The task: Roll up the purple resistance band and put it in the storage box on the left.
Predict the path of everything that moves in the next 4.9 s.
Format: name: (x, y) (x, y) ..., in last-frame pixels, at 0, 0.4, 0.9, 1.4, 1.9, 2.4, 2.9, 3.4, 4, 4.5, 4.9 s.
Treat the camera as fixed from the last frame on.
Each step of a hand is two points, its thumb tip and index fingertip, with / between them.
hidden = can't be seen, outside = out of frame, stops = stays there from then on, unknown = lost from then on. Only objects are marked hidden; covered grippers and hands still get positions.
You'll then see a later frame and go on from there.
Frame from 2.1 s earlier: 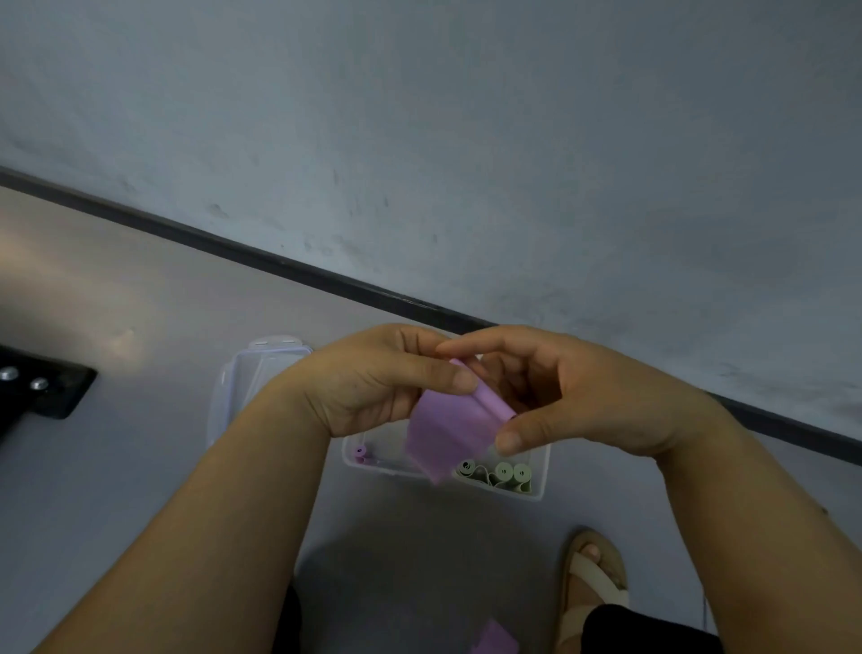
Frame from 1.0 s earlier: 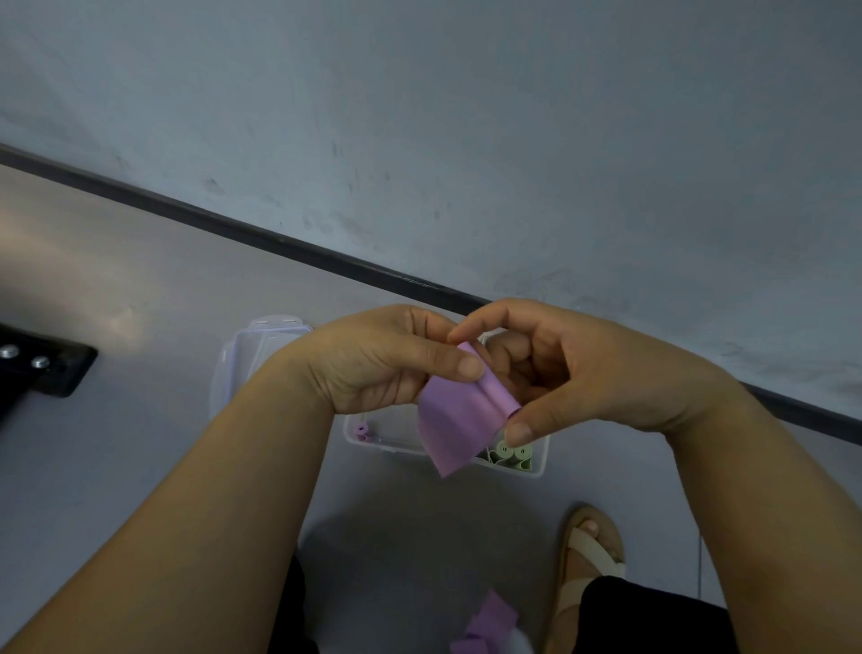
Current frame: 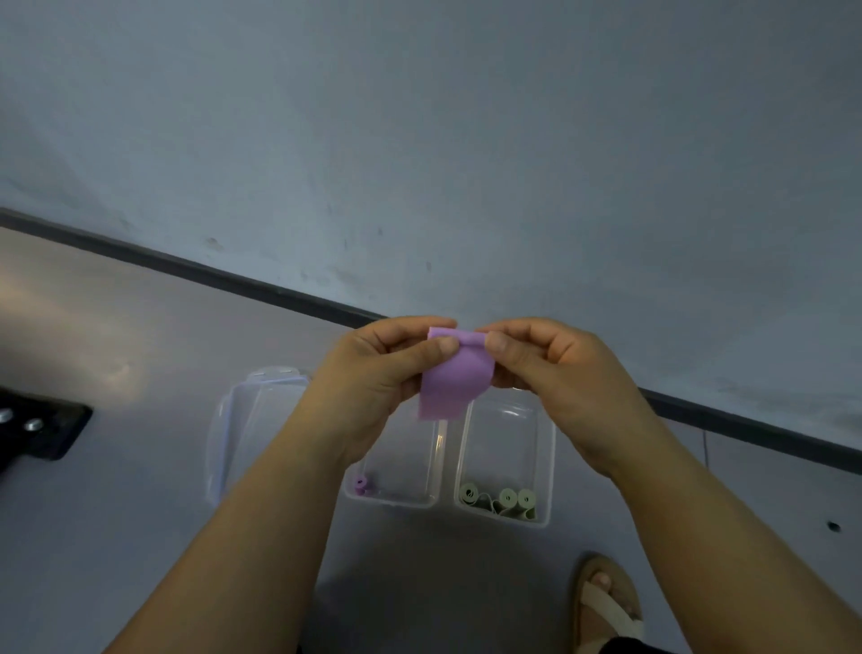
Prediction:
purple resistance band: (457, 368) (467, 379) (457, 370) (471, 373) (455, 377) (458, 375) (459, 435) (461, 428) (454, 433) stops
left hand: (444, 345)/(456, 328) (453, 342)/(461, 320) (453, 345)/(457, 323) (459, 345)/(458, 322) (452, 349)/(458, 328) (455, 347)/(462, 334) (480, 397)/(510, 384) (481, 396)/(498, 405) (484, 407)/(490, 417) (471, 408)/(491, 414) (488, 411)/(491, 413)
right hand: (497, 343)/(475, 335) (484, 336)/(484, 323) (479, 340)/(479, 318) (488, 339)/(482, 326) (479, 343)/(477, 325) (480, 352)/(480, 329) (479, 460)/(434, 375) (478, 465)/(450, 381) (468, 472)/(435, 378) (479, 468)/(443, 373) (474, 463)/(438, 370)

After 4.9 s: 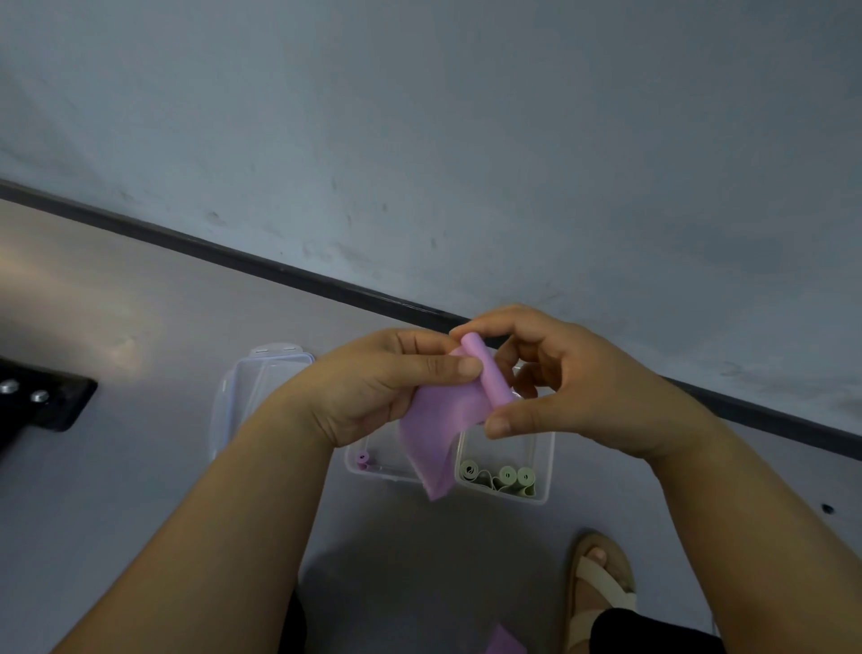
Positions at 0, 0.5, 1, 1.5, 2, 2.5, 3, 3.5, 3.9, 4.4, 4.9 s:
purple resistance band: (455, 402) (464, 406) (454, 376) (472, 345) (473, 334) (479, 336) (467, 353) (481, 401) (491, 378) (488, 367) (479, 382)
left hand: (495, 383)/(497, 384) (494, 377)/(503, 385) (477, 342)/(489, 354) (468, 314)/(477, 301) (454, 307)/(467, 284) (464, 317)/(471, 287) (471, 323)/(484, 321) (492, 370)/(513, 384) (502, 371)/(514, 371) (483, 359)/(492, 364) (494, 368)/(496, 369)
right hand: (480, 432)/(445, 341) (478, 437)/(453, 347) (472, 370)/(464, 309) (502, 304)/(484, 297) (502, 307)/(495, 283) (507, 308)/(503, 285) (484, 363)/(474, 293) (519, 429)/(469, 330) (540, 370)/(485, 291) (542, 384)/(502, 303) (516, 422)/(477, 325)

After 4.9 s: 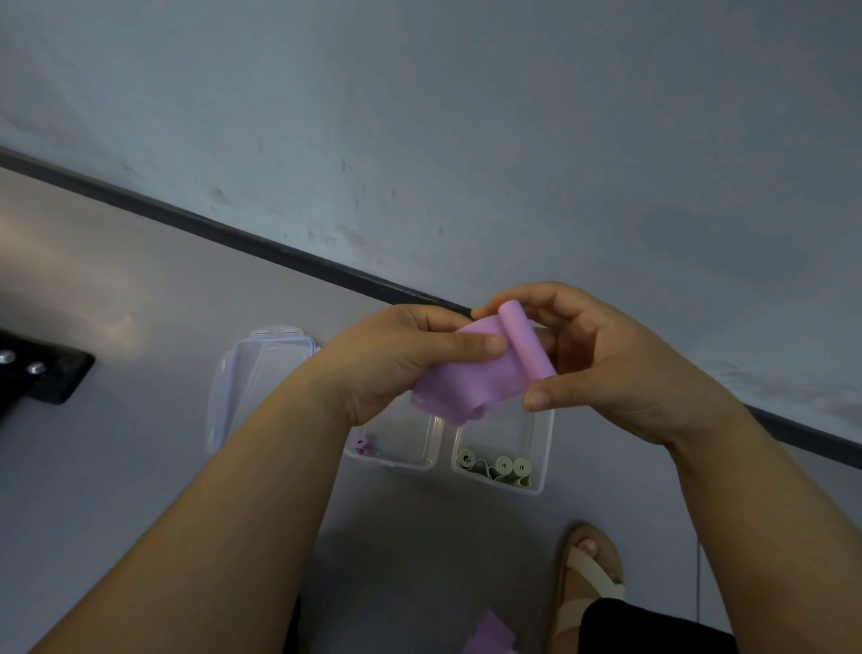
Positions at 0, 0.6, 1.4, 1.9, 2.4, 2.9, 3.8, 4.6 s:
purple resistance band: (490, 367) (478, 377) (534, 365) (523, 364) (506, 382) (488, 381) (488, 332) (487, 329)
left hand: (506, 353)/(506, 356) (517, 356)/(508, 362) (523, 340)/(527, 370) (551, 395)/(545, 376) (521, 372)/(524, 369) (533, 361)/(515, 367) (488, 304)/(497, 285) (472, 304)/(486, 275)
right hand: (528, 407)/(491, 310) (509, 416)/(489, 321) (597, 378)/(519, 292) (566, 391)/(505, 297) (540, 414)/(495, 323) (517, 419)/(487, 310) (519, 284)/(504, 294) (524, 291)/(494, 297)

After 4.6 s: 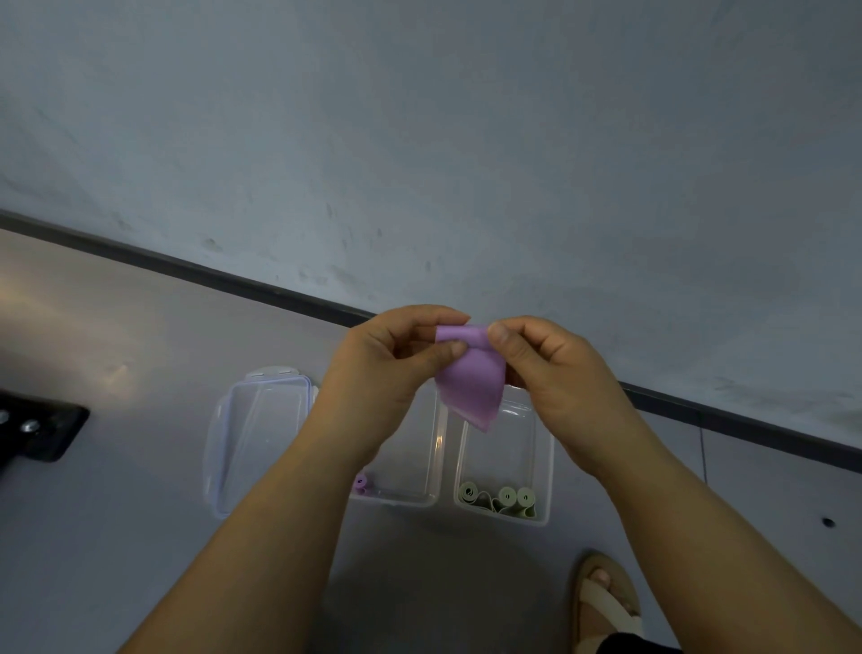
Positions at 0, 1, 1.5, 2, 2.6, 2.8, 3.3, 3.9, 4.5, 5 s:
purple resistance band: (471, 369) (476, 371) (470, 368) (463, 374) (467, 431) (476, 427) (473, 426) (473, 420) (472, 422) (461, 418)
left hand: (457, 344)/(467, 317) (465, 354)/(466, 312) (459, 349)/(460, 322) (455, 346)/(462, 329) (485, 397)/(504, 399) (482, 416)/(507, 406) (490, 392)/(511, 393) (501, 395)/(503, 409) (484, 396)/(500, 410) (483, 396)/(482, 406)
right hand: (504, 332)/(476, 337) (491, 333)/(479, 322) (484, 348)/(480, 316) (487, 360)/(477, 329) (489, 457)/(442, 364) (506, 451)/(459, 359) (491, 467)/(456, 371) (481, 470)/(456, 375) (485, 466)/(460, 375) (476, 460)/(452, 354)

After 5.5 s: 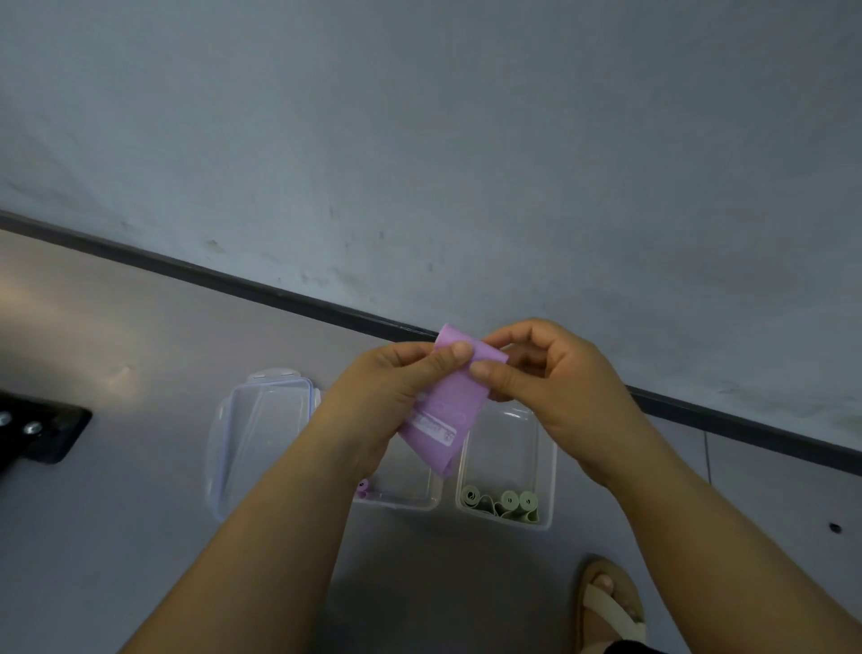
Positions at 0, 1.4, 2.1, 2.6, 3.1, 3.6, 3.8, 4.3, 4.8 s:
purple resistance band: (453, 391) (481, 370) (473, 371) (473, 367) (430, 445) (340, 486) (365, 462) (370, 456) (363, 461)
left hand: (468, 357)/(472, 364) (458, 349)/(464, 334) (460, 351)/(471, 348) (467, 374)/(472, 344) (451, 406)/(455, 391) (366, 464)/(361, 443) (337, 495)/(332, 494) (354, 486)/(342, 479) (355, 485)/(344, 480)
right hand: (470, 364)/(478, 345) (493, 341)/(486, 320) (489, 356)/(480, 333) (490, 346)/(477, 341) (449, 401)/(448, 381) (394, 462)/(400, 448) (395, 476)/(403, 467) (382, 480)/(387, 478) (379, 484)/(376, 479)

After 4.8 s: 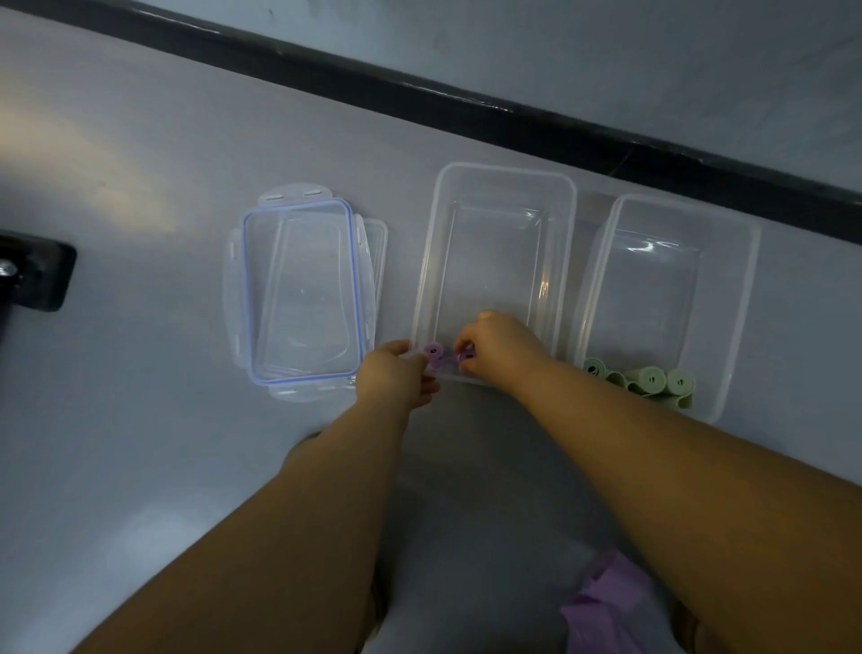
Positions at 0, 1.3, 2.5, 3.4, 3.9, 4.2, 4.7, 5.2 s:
purple resistance band: (465, 353) (527, 430) stops
purple resistance band marked 10 LB: (605, 605) (605, 605) outside hidden hidden hidden hidden hidden
left hand: (425, 353)/(409, 344) (472, 433)/(482, 458) outside/(831, 547) unknown
right hand: (458, 353)/(452, 344) (542, 463)/(538, 454) outside/(812, 482) unknown

